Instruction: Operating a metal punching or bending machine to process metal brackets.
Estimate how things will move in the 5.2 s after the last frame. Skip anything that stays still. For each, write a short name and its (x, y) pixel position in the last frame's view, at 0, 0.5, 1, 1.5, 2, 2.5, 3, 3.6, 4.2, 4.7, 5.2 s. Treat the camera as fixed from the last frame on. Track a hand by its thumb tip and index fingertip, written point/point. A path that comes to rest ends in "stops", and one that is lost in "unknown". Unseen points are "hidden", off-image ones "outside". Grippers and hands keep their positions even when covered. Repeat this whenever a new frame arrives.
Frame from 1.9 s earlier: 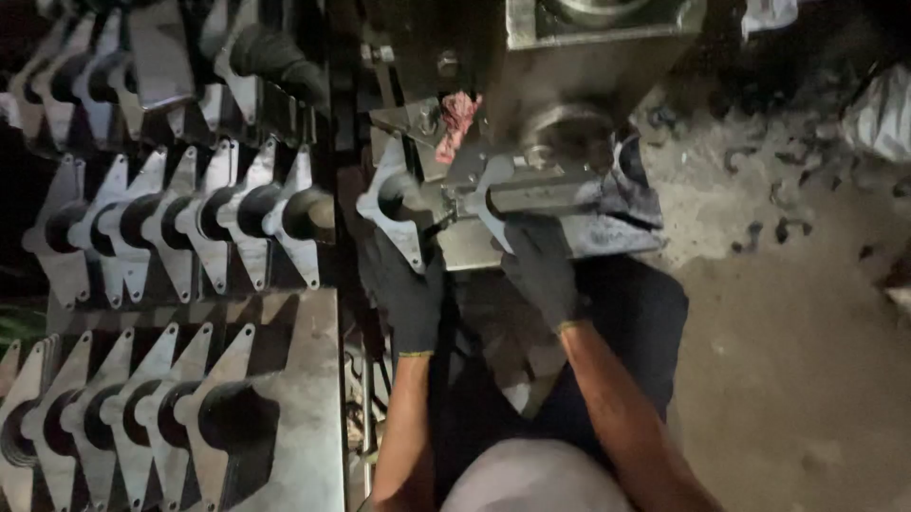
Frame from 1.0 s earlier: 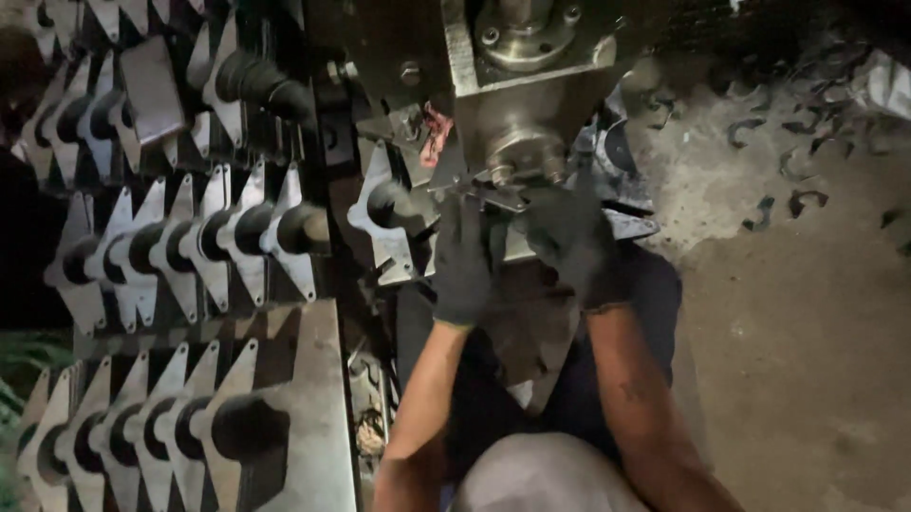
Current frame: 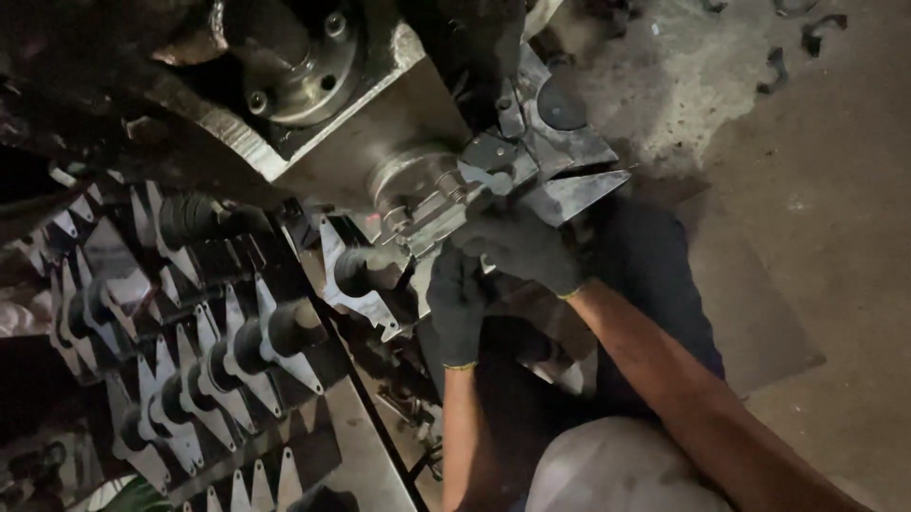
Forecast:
gray winged metal bracket: (467, 236) (467, 235) (473, 181) (453, 208) (465, 205) (465, 211) hidden hidden hidden hidden hidden
gray winged metal bracket: (336, 287) (336, 287) (336, 287) (336, 287) (336, 287) (336, 287) (357, 284) (439, 241) (445, 232) (450, 237) (457, 236)
left hand: (470, 263)/(466, 250) (475, 266)/(468, 255) (483, 206)/(481, 178) (447, 251)/(425, 239) (447, 244)/(434, 236) (390, 291)/(372, 265) (340, 275)/(333, 276) (454, 265)/(463, 274) (449, 280)/(445, 262) (459, 256)/(442, 238) (465, 271)/(462, 250)
right hand: (469, 249)/(461, 238) (462, 234)/(458, 223) (513, 220)/(512, 183) (493, 224)/(486, 201) (506, 209)/(492, 193) (498, 201)/(504, 169) (600, 145)/(586, 158) (499, 269)/(483, 249) (494, 232)/(484, 222) (491, 251)/(483, 198) (486, 277)/(476, 275)

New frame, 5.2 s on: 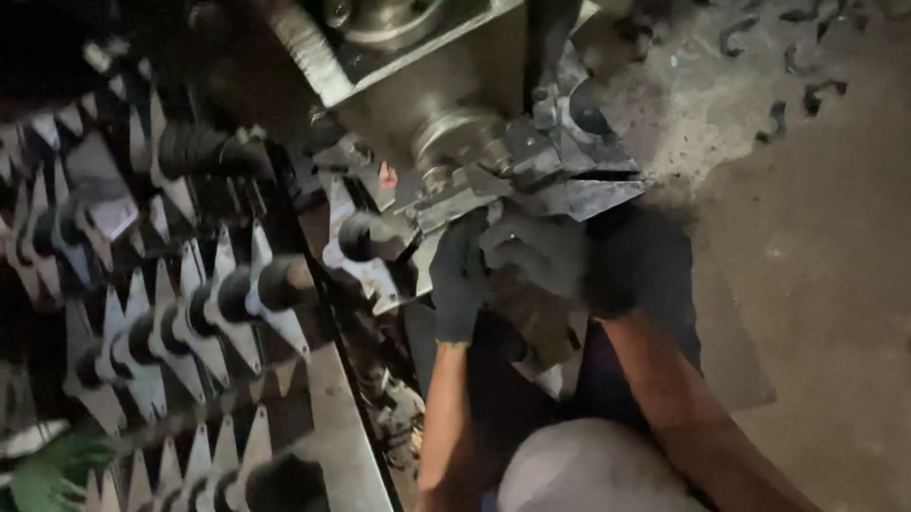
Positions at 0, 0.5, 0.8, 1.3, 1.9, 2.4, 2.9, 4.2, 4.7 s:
gray winged metal bracket: (474, 203) (480, 216) (478, 211) (522, 205) (460, 185) (465, 176) (473, 188) hidden hidden
gray winged metal bracket: (336, 252) (336, 252) (336, 252) (336, 252) (336, 252) (336, 252) (336, 252) (416, 227) (415, 223)
left hand: (473, 243)/(473, 221) (483, 246)/(477, 224) (488, 253)/(481, 229) (512, 242)/(513, 218) (455, 226)/(421, 205) (443, 218)/(431, 208) (445, 216)/(435, 206) (440, 254)/(441, 243) (453, 265)/(440, 242)
right hand: (500, 246)/(490, 243) (490, 233)/(486, 216) (492, 231)/(484, 214) (533, 204)/(542, 176) (499, 212)/(501, 186) (503, 188)/(502, 164) (505, 186)/(505, 173) (475, 254)/(457, 227) (453, 249)/(447, 216)

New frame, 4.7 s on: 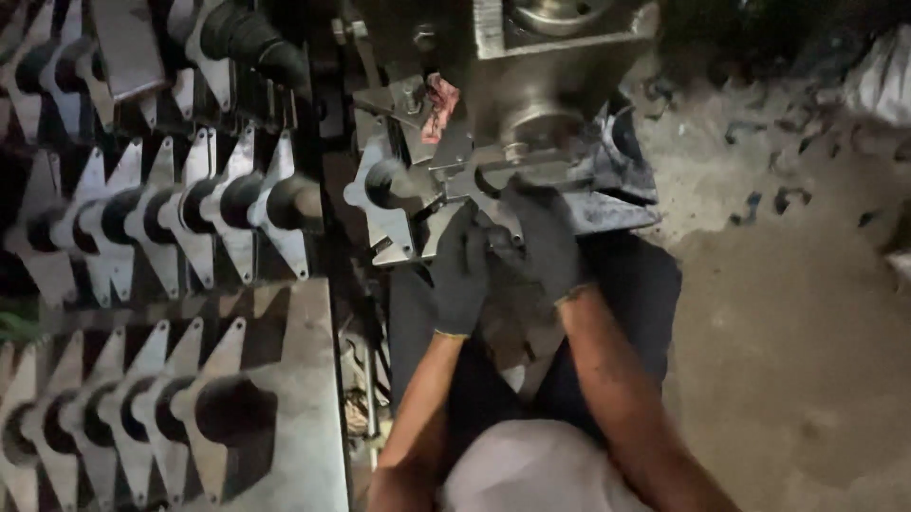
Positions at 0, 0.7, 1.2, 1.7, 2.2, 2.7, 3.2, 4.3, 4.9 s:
gray winged metal bracket: (468, 186) (494, 195) (493, 203) (497, 204) (540, 158) (515, 164) (523, 180) hidden hidden
gray winged metal bracket: (357, 192) (357, 192) (357, 192) (357, 192) (357, 192) (357, 192) (357, 192) (414, 187) (458, 197)
left hand: (474, 244)/(466, 220) (471, 201)/(473, 199) (473, 238)/(481, 217) (483, 234)/(489, 220) (533, 179)/(549, 151) (476, 208)/(468, 201) (485, 205)/(472, 188) (405, 199)/(394, 214) (456, 244)/(454, 229)
right hand: (488, 226)/(494, 192) (509, 227)/(506, 217) (499, 215)/(501, 201) (496, 214)/(503, 184) (543, 210)/(558, 181) (543, 207)/(546, 181) (552, 201)/(560, 178) (549, 203)/(549, 190) (493, 243)/(490, 235)

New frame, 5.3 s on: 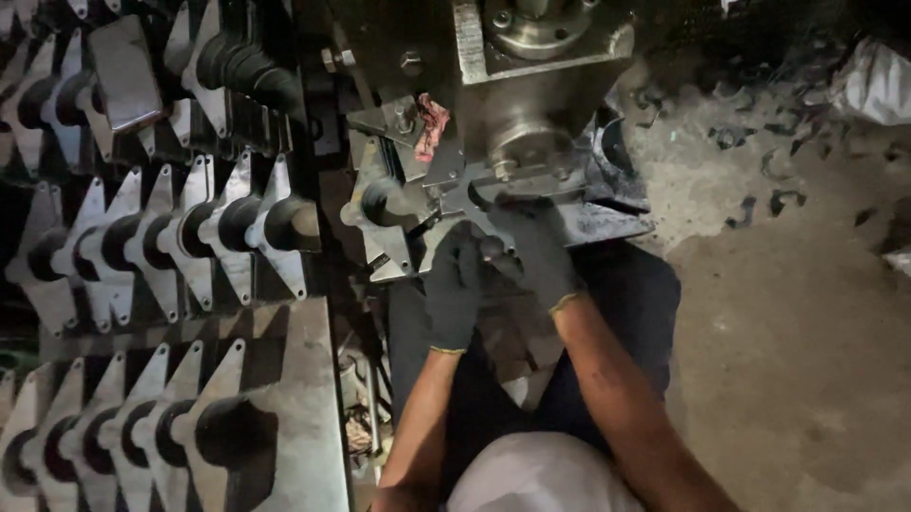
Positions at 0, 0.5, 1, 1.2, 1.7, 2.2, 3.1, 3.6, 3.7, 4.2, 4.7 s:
gray winged metal bracket: (468, 208) (500, 211) (500, 213) (507, 215) (513, 217) (542, 167) (517, 186) (512, 183) (512, 179) (511, 187) hidden
left hand: (468, 249)/(461, 228) (484, 212)/(476, 186) (481, 247)/(488, 231) (479, 249)/(482, 233) (491, 244)/(491, 238) (527, 185)/(542, 154) (491, 233)/(490, 221) (478, 214)/(478, 205) (476, 211)/(472, 201) (476, 208)/(472, 194) (349, 205)/(332, 204)
right hand: (489, 223)/(494, 211) (532, 215)/(525, 183) (502, 223)/(495, 214) (498, 228)/(492, 215) (502, 221)/(490, 203) (544, 214)/(553, 189) (547, 221)/(543, 197) (537, 206)/(537, 182) (536, 205)/(537, 181) (532, 198)/(534, 180) (542, 201)/(543, 191)

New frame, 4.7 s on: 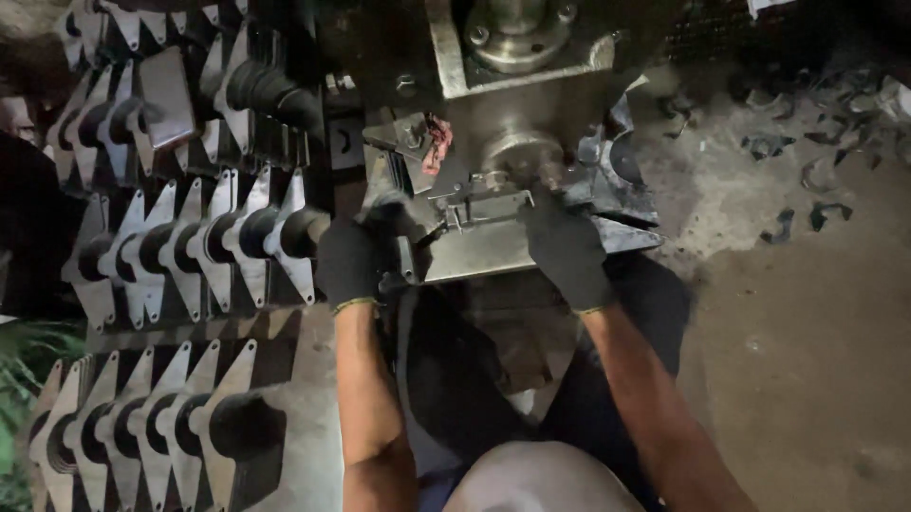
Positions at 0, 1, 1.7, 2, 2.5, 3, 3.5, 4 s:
tarnished winged metal bracket: (363, 228) (361, 222) (357, 220) (353, 217) (424, 243) (470, 213) (463, 214) (474, 216)
left hand: (357, 218)/(341, 217) (352, 217)/(343, 224) (345, 210)/(335, 225) (343, 217)/(332, 224) (412, 240)/(409, 240) (480, 254)/(478, 245) (482, 275)/(472, 254) (482, 272)/(476, 248)
right hand: (545, 213)/(546, 203) (497, 298)/(489, 283) (491, 284)/(488, 281) (496, 289)/(488, 278) (503, 310)/(483, 280) (504, 249)/(504, 243) (498, 232)/(496, 225) (515, 208)/(495, 224)

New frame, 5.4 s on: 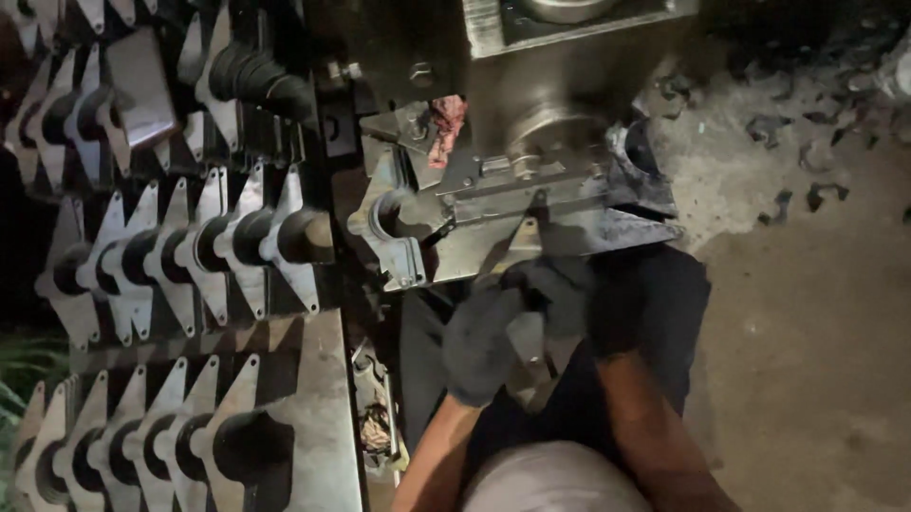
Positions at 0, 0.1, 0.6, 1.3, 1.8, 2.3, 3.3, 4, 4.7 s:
tarnished winged metal bracket: (518, 292) (522, 312) (481, 309) (580, 273) (539, 284) (529, 285) stops
yellow-stained winged metal bracket: (363, 222) (363, 222) (363, 222) (358, 216) (369, 222) (362, 235) (413, 321) (420, 324) (428, 322)
left hand: (511, 326)/(514, 298) (503, 342)/(501, 316) (455, 340)/(443, 323) (411, 261)/(388, 218) (356, 207)/(349, 216) (359, 220)/(347, 231) (415, 312)/(419, 309) (424, 312)/(432, 316) (431, 316)/(430, 316)
right hand: (536, 290)/(526, 284) (529, 295)/(518, 287) (521, 297)/(512, 285) (552, 263)/(543, 271) (557, 245)/(544, 243) (550, 248)/(545, 257) (551, 246)/(540, 256) (545, 244)/(540, 270) (524, 284)/(535, 242)

